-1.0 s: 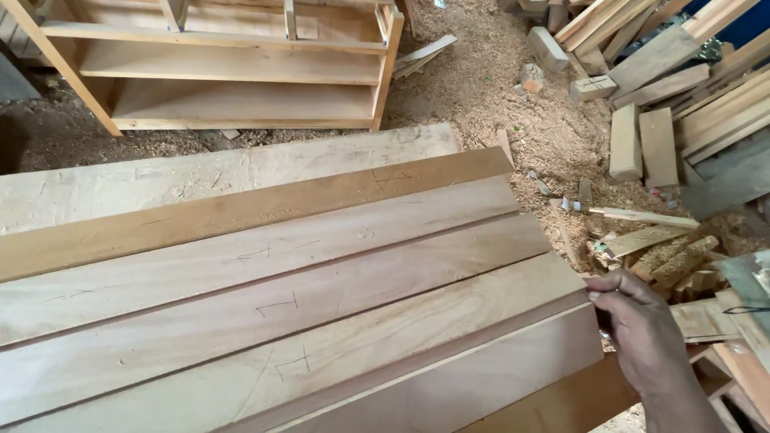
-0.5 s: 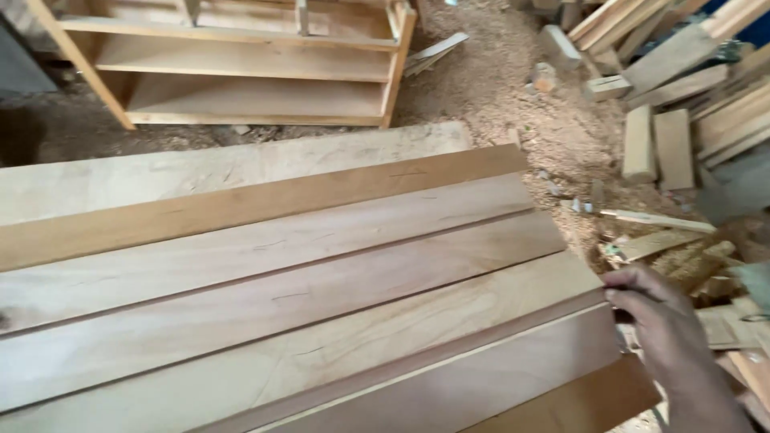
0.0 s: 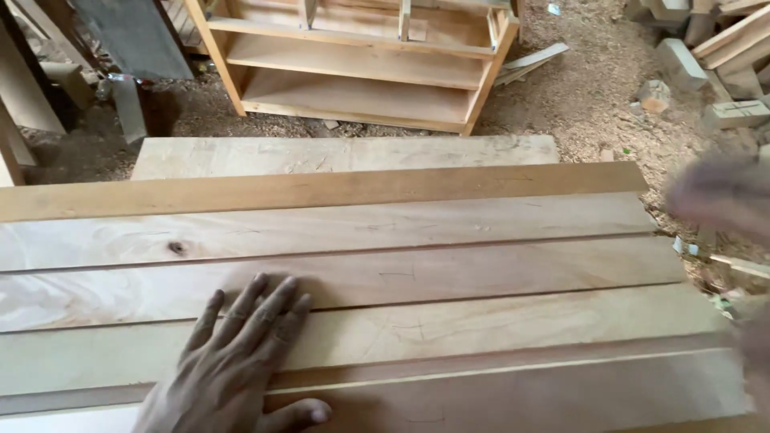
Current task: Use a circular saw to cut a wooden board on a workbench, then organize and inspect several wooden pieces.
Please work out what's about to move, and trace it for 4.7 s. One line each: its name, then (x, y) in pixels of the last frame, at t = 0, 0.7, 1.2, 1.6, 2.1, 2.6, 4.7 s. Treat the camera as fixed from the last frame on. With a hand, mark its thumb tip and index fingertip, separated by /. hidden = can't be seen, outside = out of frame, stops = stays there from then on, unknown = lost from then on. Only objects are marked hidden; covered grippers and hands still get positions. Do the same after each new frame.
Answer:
left hand: (328, 411)/(297, 289) (340, 408)/(305, 299) (334, 409)/(300, 295) (328, 407)/(301, 302) (320, 396)/(295, 303) (327, 404)/(293, 309) (409, 380)/(399, 336)

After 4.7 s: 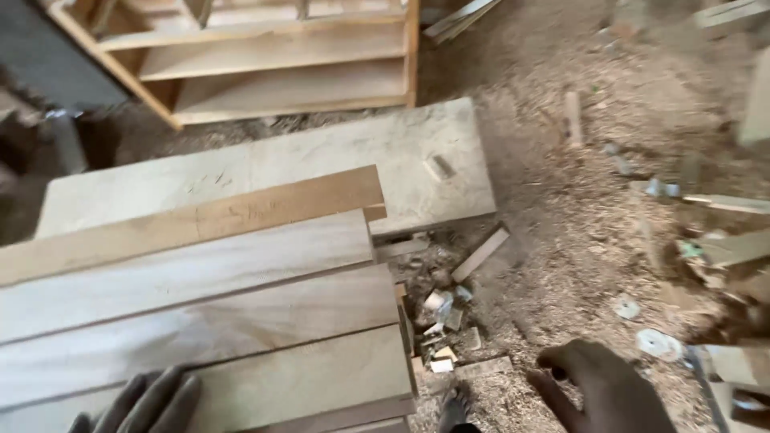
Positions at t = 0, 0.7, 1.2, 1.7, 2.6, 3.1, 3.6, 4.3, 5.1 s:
greenish pale wooden plank: (229, 391) (229, 391) (229, 391) (229, 391) outside outside outside outside (86, 412)
whitish pink wooden plank: (379, 428) (379, 428) (379, 428) (379, 428) outside outside outside outside outside
left hand: outside/(159, 398) (237, 412)/(214, 377) (180, 368)/(151, 365) outside/(361, 413) (421, 420)/(366, 399) (421, 425)/(365, 394) (421, 418)/(368, 392) (422, 419)/(365, 390) (447, 407)/(363, 393)
right hand: (534, 385)/(541, 375) (503, 412)/(495, 392) unknown

